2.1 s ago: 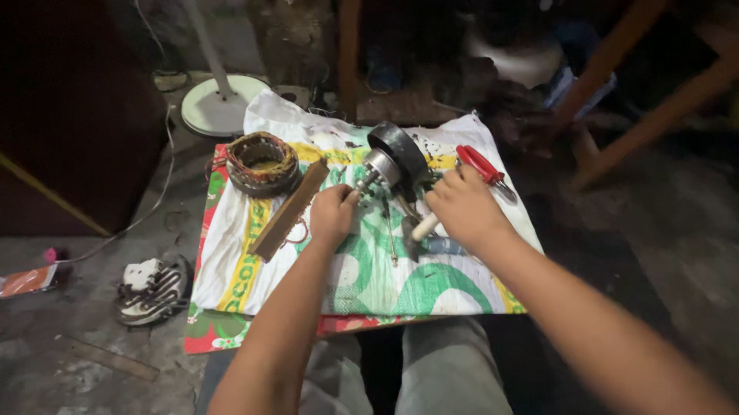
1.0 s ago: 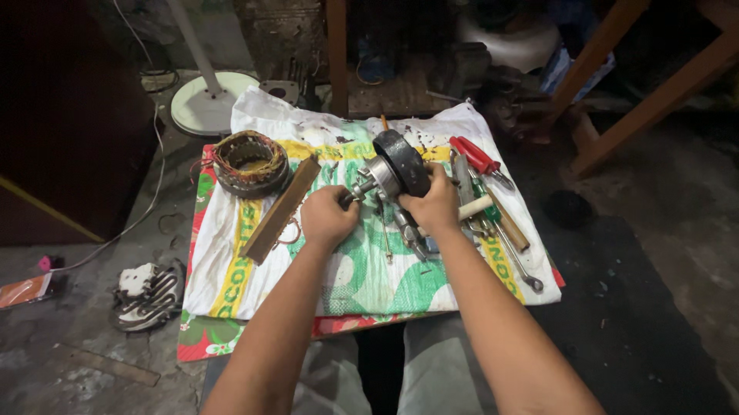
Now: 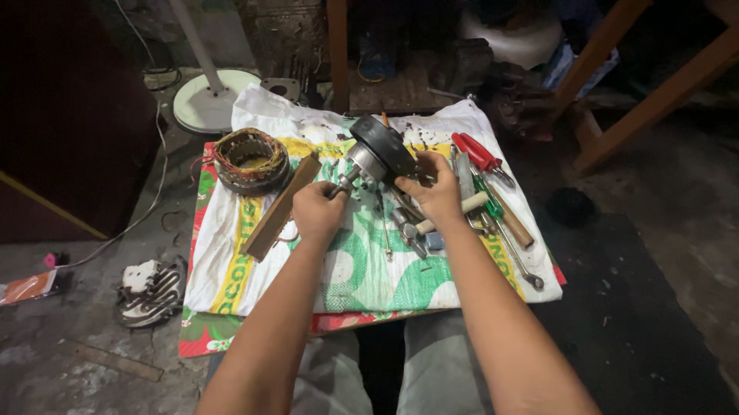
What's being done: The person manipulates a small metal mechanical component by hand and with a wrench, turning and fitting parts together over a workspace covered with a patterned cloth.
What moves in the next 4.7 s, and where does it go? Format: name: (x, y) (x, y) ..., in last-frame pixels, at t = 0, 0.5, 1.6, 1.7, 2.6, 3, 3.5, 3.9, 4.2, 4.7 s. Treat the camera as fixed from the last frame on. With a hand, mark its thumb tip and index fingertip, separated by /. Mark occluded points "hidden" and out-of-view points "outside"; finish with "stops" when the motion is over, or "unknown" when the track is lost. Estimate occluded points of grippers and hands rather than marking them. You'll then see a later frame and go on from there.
black round motor end cover: (385, 145) (390, 154) (368, 135) (369, 135) (374, 143) stops
flat grey metal file: (464, 176) (464, 176) (423, 145) (459, 131) hidden hidden hidden hidden hidden hidden
long rusty orange rod: (385, 120) (385, 120) (385, 120) (385, 120) (446, 137) (491, 158) (493, 163) (493, 161) (492, 154) (482, 154)
right hand: (396, 183)/(416, 156) (398, 194)/(411, 158) (420, 165)/(433, 153) (443, 151)/(455, 150) (469, 147)/(478, 146) (488, 187)/(499, 186) (500, 201)/(505, 195) (502, 202)/(507, 194) (505, 203)/(509, 182) (509, 203)/(506, 188)

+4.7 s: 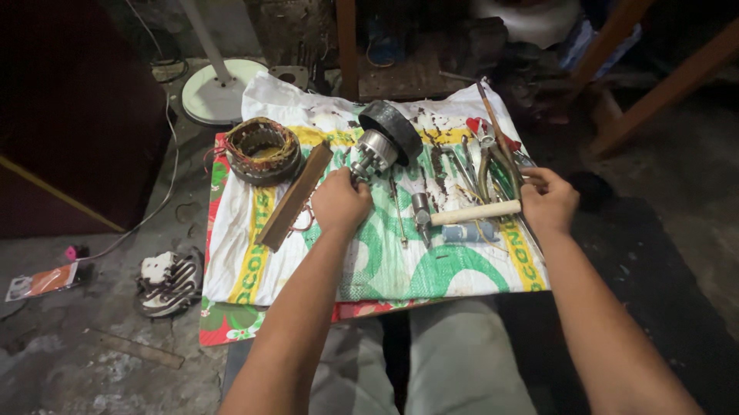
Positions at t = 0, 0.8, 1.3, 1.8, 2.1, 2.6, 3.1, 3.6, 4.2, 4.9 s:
long thin metal bolt: (400, 213) (400, 213) (397, 216) (398, 197) (398, 215) (413, 208) (455, 172) hidden hidden hidden
right hand: (527, 187)/(524, 171) (518, 166)/(527, 167) (392, 205)/(411, 197) (399, 189)/(412, 192) (390, 204)/(406, 203) (408, 188)/(411, 191) (456, 152)/(449, 151) (463, 180)/(457, 171) (442, 178)/(442, 171) (435, 171)/(437, 160)

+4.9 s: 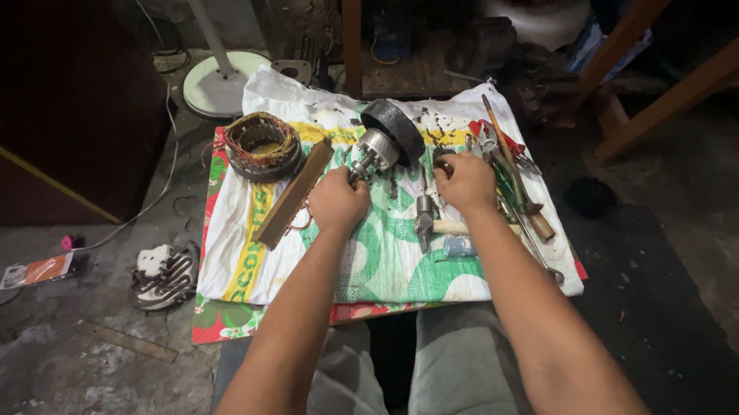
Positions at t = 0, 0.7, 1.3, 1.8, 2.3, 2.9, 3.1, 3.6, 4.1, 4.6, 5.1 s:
silver motor rotor with shaft: (378, 151) (376, 150) (377, 150) (377, 151) (375, 152) (377, 151) (383, 158) (386, 161) (386, 161) (367, 151) (349, 155)
black round motor end cover: (395, 129) (395, 128) (394, 128) (395, 129) (393, 129) (394, 130) (406, 109) stops
hammer with pale wooden handle: (451, 227) (451, 227) (451, 227) (451, 227) (450, 226) (419, 185) (441, 174) (447, 204) (448, 214) stops
right hand: (437, 171)/(440, 160) (436, 174)/(440, 169) (456, 161)/(460, 152) (461, 158)/(463, 152) (439, 237)/(444, 221) (403, 196)/(404, 179) (415, 181)/(421, 168) (438, 222)/(427, 207) (432, 150)/(427, 118) (422, 171)/(416, 142) (419, 169)/(420, 131)

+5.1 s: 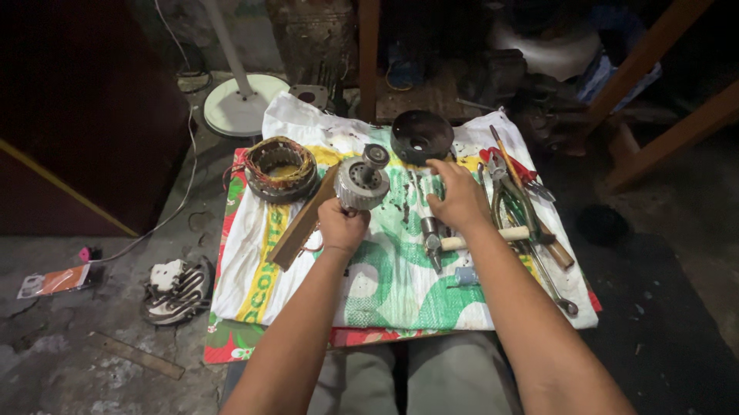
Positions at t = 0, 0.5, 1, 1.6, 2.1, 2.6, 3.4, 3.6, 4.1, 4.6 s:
silver motor rotor with shaft: (361, 183) (363, 185) (406, 190) (409, 193) (410, 194) (409, 196) (413, 199) (414, 200) (414, 198) (413, 193)
left hand: (363, 208)/(356, 218) (365, 206)/(357, 218) (381, 219)/(374, 217) (383, 219)/(374, 218) (383, 219)/(375, 219) (383, 220)/(374, 219) (385, 221)/(377, 218) (385, 221)/(377, 217) (372, 212)/(363, 203) (369, 210)/(364, 205)
right hand: (430, 198)/(431, 161) (427, 200)/(431, 149) (443, 190)/(446, 153) (441, 191)/(442, 149) (466, 158)/(467, 157) (474, 169)/(461, 159) (447, 201)/(437, 176) (447, 203)/(440, 174) (450, 207)/(457, 161) (456, 174)/(468, 172)

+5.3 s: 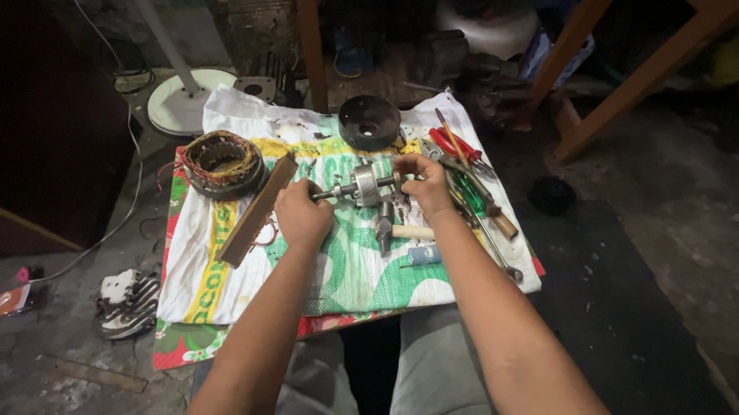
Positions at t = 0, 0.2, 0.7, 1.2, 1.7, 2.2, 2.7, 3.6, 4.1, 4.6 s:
right hand: (405, 187)/(396, 162) (405, 185)/(402, 150) (411, 155)/(409, 154) (403, 167)/(411, 149) (409, 174)/(407, 146) (401, 185)/(403, 146) (401, 187)/(396, 151) (402, 187)/(394, 157) (405, 190)/(394, 158) (404, 185)/(403, 155)

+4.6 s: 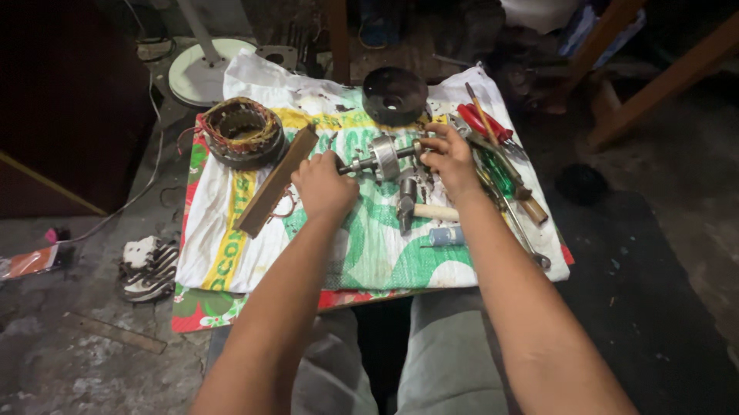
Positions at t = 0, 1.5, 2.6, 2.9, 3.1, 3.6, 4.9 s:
right hand: (428, 160)/(430, 128) (423, 148)/(439, 125) (477, 146)/(466, 134) (500, 184)/(492, 168) (498, 187)/(491, 169) (512, 192)/(509, 158) (470, 183)/(466, 168)

